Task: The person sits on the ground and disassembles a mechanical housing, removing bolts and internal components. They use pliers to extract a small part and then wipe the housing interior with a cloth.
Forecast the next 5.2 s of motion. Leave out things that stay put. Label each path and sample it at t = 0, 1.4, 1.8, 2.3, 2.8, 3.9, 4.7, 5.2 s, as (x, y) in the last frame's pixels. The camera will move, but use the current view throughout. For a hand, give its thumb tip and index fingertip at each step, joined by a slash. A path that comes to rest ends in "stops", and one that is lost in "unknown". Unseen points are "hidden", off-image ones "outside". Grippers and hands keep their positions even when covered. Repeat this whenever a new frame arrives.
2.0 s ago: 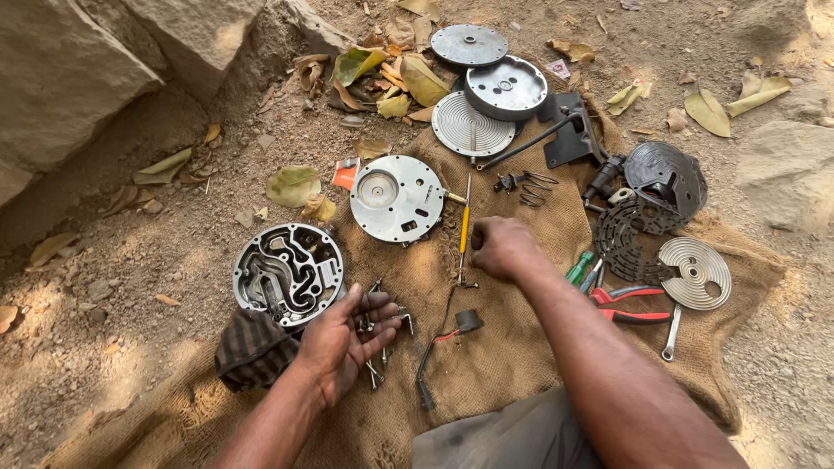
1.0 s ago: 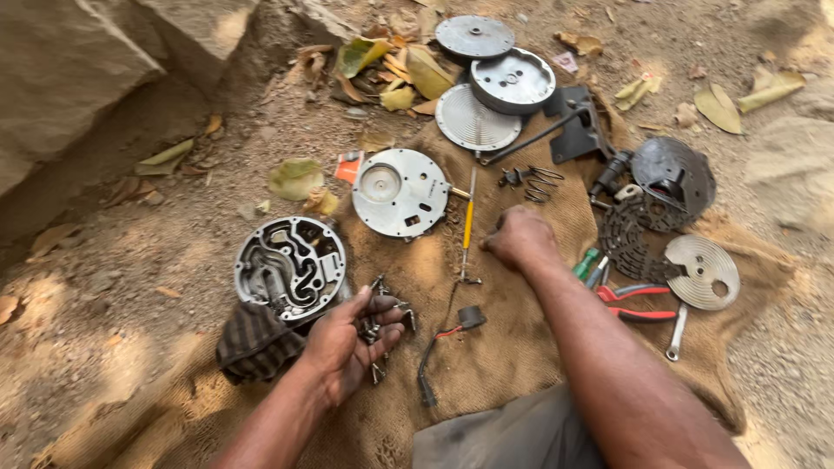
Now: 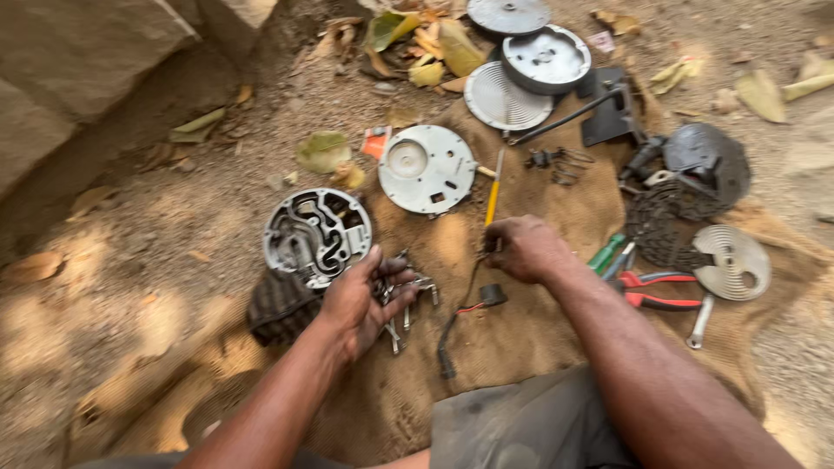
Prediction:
bunch of steel bolts: (390, 297) (393, 295) (392, 294) (394, 293) (401, 310) (409, 282) stops
black solenoid coil with wire: (491, 294) (491, 294) (491, 294) (491, 294) (491, 294) (491, 294) (491, 294) (474, 282)
left hand: (374, 247)/(400, 264) (385, 255)/(411, 269) (379, 250)/(408, 265) (376, 249)/(403, 262) (425, 252)/(426, 250) (557, 255)/(558, 243) (588, 288)/(572, 286) (571, 254)/(563, 247)
right hand: (487, 263)/(489, 247) (473, 199)/(471, 197) (481, 204)/(483, 201) (415, 260)/(423, 254) (566, 146)/(566, 146) (673, 110)/(670, 111) (674, 110)/(671, 111) (686, 106)/(683, 108)

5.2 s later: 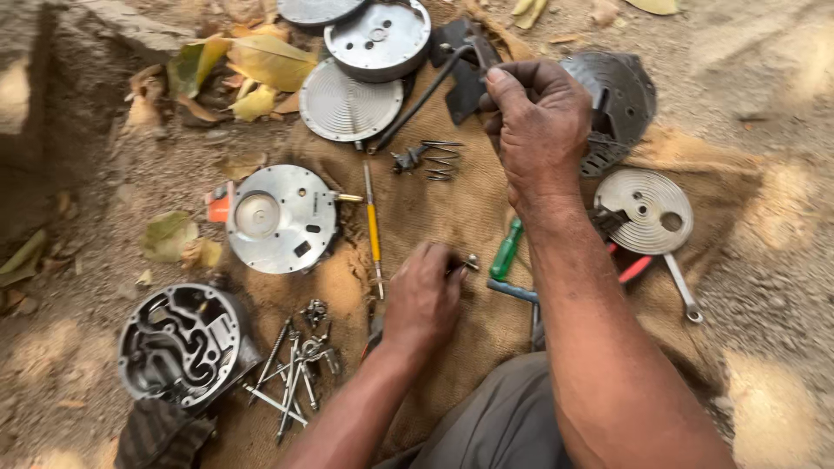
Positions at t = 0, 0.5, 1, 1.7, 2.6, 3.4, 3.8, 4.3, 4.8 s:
black metal bracket: (463, 65) (463, 65) (463, 65) (463, 65) (463, 65) (463, 65) (483, 60) (476, 70) (478, 69)
long black tube with eyelet end: (420, 100) (420, 100) (420, 100) (420, 100) (420, 100) (420, 100) (464, 123) (500, 104) (492, 112)
conical coil spring: (442, 160) (442, 160) (446, 160) (452, 159) (328, 281) (362, 276) stops
left hand: (464, 270)/(455, 264) (482, 280)/(485, 268) (359, 302)/(361, 294) (455, 193)/(429, 134) (336, 295)/(314, 270) (361, 151)/(347, 130) (371, 153)/(357, 133) (366, 149)/(359, 145) (390, 151)/(384, 154)
right hand: (500, 77)/(499, 80) (473, 97)/(471, 99) (463, 112)/(462, 109) (530, 81)/(534, 85) (472, 105)/(470, 109) (438, 101)/(432, 88) (472, 77)/(472, 74) (503, 80)/(513, 68) (501, 83)/(507, 75)

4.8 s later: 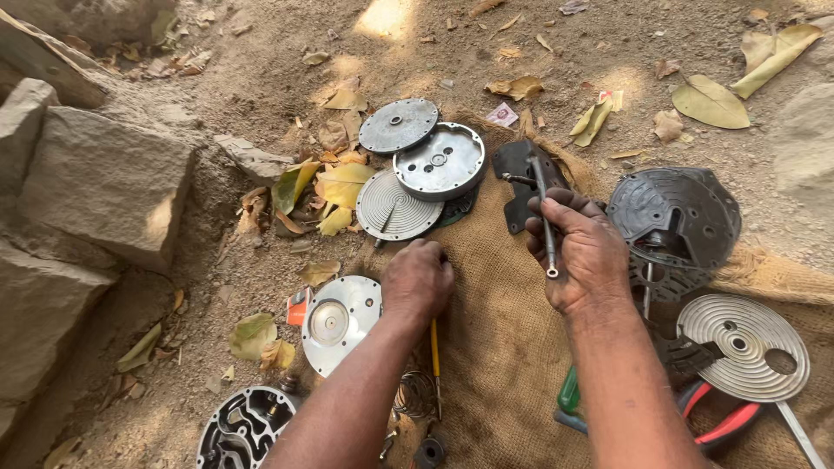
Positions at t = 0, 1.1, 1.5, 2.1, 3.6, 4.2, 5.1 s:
black metal bracket: (528, 179) (529, 176) (529, 178) (531, 178) (572, 135) (506, 175) (251, 352)
long black tube with eyelet end: (545, 219) (536, 225) (526, 229) (524, 232) (608, 172) (523, 202) (295, 381)
silver disc with concentric grooves: (397, 206) (382, 190) stops
left hand: (442, 261)/(437, 263) (419, 232)/(411, 231) (420, 235)/(416, 231) (426, 234)/(416, 239) outside/(389, 458) outside/(383, 468) outside
right hand: (549, 202)/(555, 193) (534, 205)/(539, 197) (527, 206)/(531, 201) (526, 210)/(528, 209) (605, 210)/(598, 217) (524, 261)/(521, 272) outside

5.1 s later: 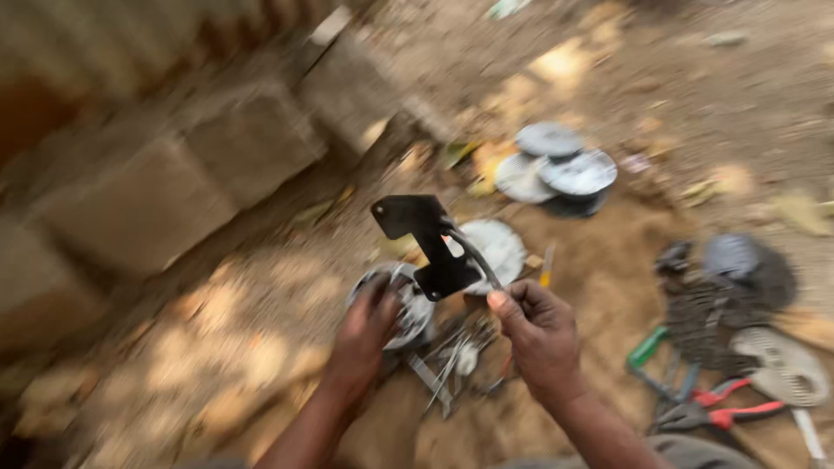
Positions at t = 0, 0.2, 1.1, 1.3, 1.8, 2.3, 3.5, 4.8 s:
black metal bracket: (427, 244) (377, 294) (431, 330) (431, 330) (463, 371) (460, 365) (361, 313) (359, 310)
long black tube with eyelet end: (480, 261) (433, 302) hidden hidden hidden hidden hidden (645, 272)
short bent pipe with fitting: hidden hidden hidden hidden (429, 326) (469, 352) (556, 280) (527, 270)
left hand: (392, 303)/(394, 283) (382, 297)/(404, 301) (426, 351)/(437, 348) (425, 351)/(435, 340) (443, 391)/(458, 384) (444, 389)/(457, 388) (361, 315)/(354, 301) (355, 303)/(365, 309)
right hand: (497, 299)/(496, 308) (452, 332)/(452, 341) (453, 350)/(457, 341) (454, 366)/(455, 351) (451, 354)/(447, 332) (469, 319)/(467, 308) (562, 281)/(565, 273) (549, 291)/(545, 284)

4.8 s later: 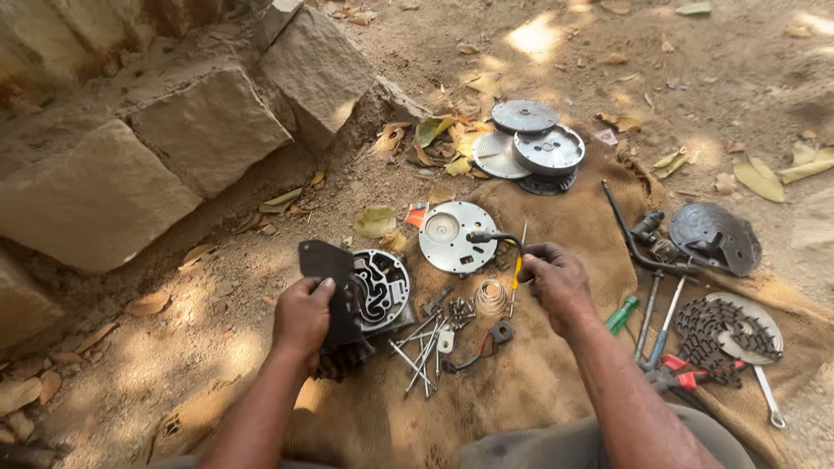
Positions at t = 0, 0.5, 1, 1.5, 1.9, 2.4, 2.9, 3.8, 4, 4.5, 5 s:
black metal bracket: (332, 289) (344, 289) (360, 253) (671, 291) stops
short bent pipe with fitting: (506, 240) (464, 269) (461, 270) (471, 271) (415, 300) (392, 272) (397, 283) (386, 277) (390, 281) (386, 292) (383, 290)
left hand: (329, 282)/(340, 288) (344, 286)/(352, 294) (354, 254)/(354, 255) (532, 178)/(508, 157) (407, 269)/(416, 263) (341, 248)/(355, 234) (369, 247)/(378, 234) (427, 293)/(417, 276) (432, 300)/(422, 277) (432, 309)/(421, 287) (430, 309)/(416, 294)
right hand: (529, 260)/(524, 254) (474, 279)/(468, 281) (460, 289)/(456, 302) (472, 276)/(462, 280) (432, 312)/(430, 310) (459, 284)/(445, 270) (441, 287)/(427, 285) (446, 291)/(437, 286) (445, 290)/(439, 288) (443, 288)/(438, 285) (443, 289)/(434, 299)

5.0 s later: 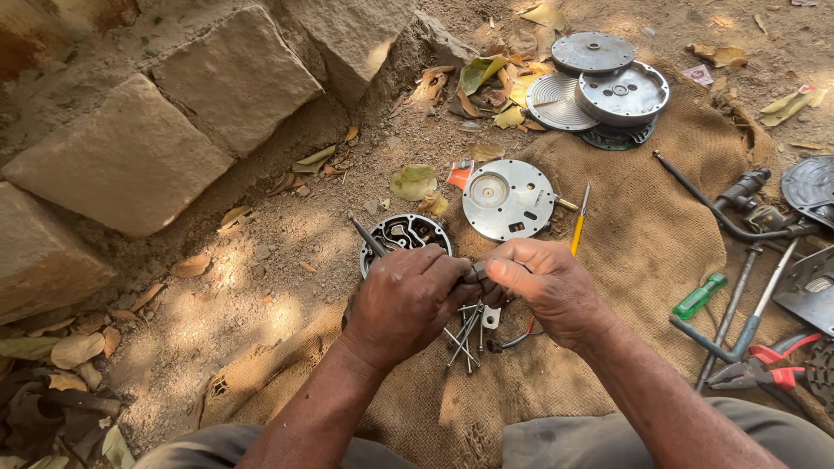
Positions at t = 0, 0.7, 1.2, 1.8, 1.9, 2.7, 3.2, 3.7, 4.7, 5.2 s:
red-handled pliers: (769, 367) (769, 367) (769, 367) (766, 337) (810, 298) (473, 236) (472, 228) (473, 227) (423, 250) (426, 251)
short bent pipe with fitting: (420, 268) (446, 270) (408, 249) (409, 252) (406, 251) (407, 241) (404, 243) (396, 228) (382, 220) (381, 223)
left hand: (476, 294)/(459, 276) (468, 281)/(457, 261) (425, 243)/(413, 234) (433, 254)/(413, 255) (432, 257)/(412, 252) (426, 237)/(409, 260) (424, 230)/(418, 253) (420, 226)/(405, 233) (396, 234)/(380, 232) (394, 234)/(379, 236)
right hand: (490, 267)/(480, 276) (485, 273)/(484, 284) (695, 299)/(687, 278) (757, 339)/(766, 308) (785, 295)/(795, 289) (493, 199)/(474, 203) (466, 228)/(444, 222) (451, 267)/(448, 273) (425, 307)/(424, 275) (422, 306)/(446, 252)

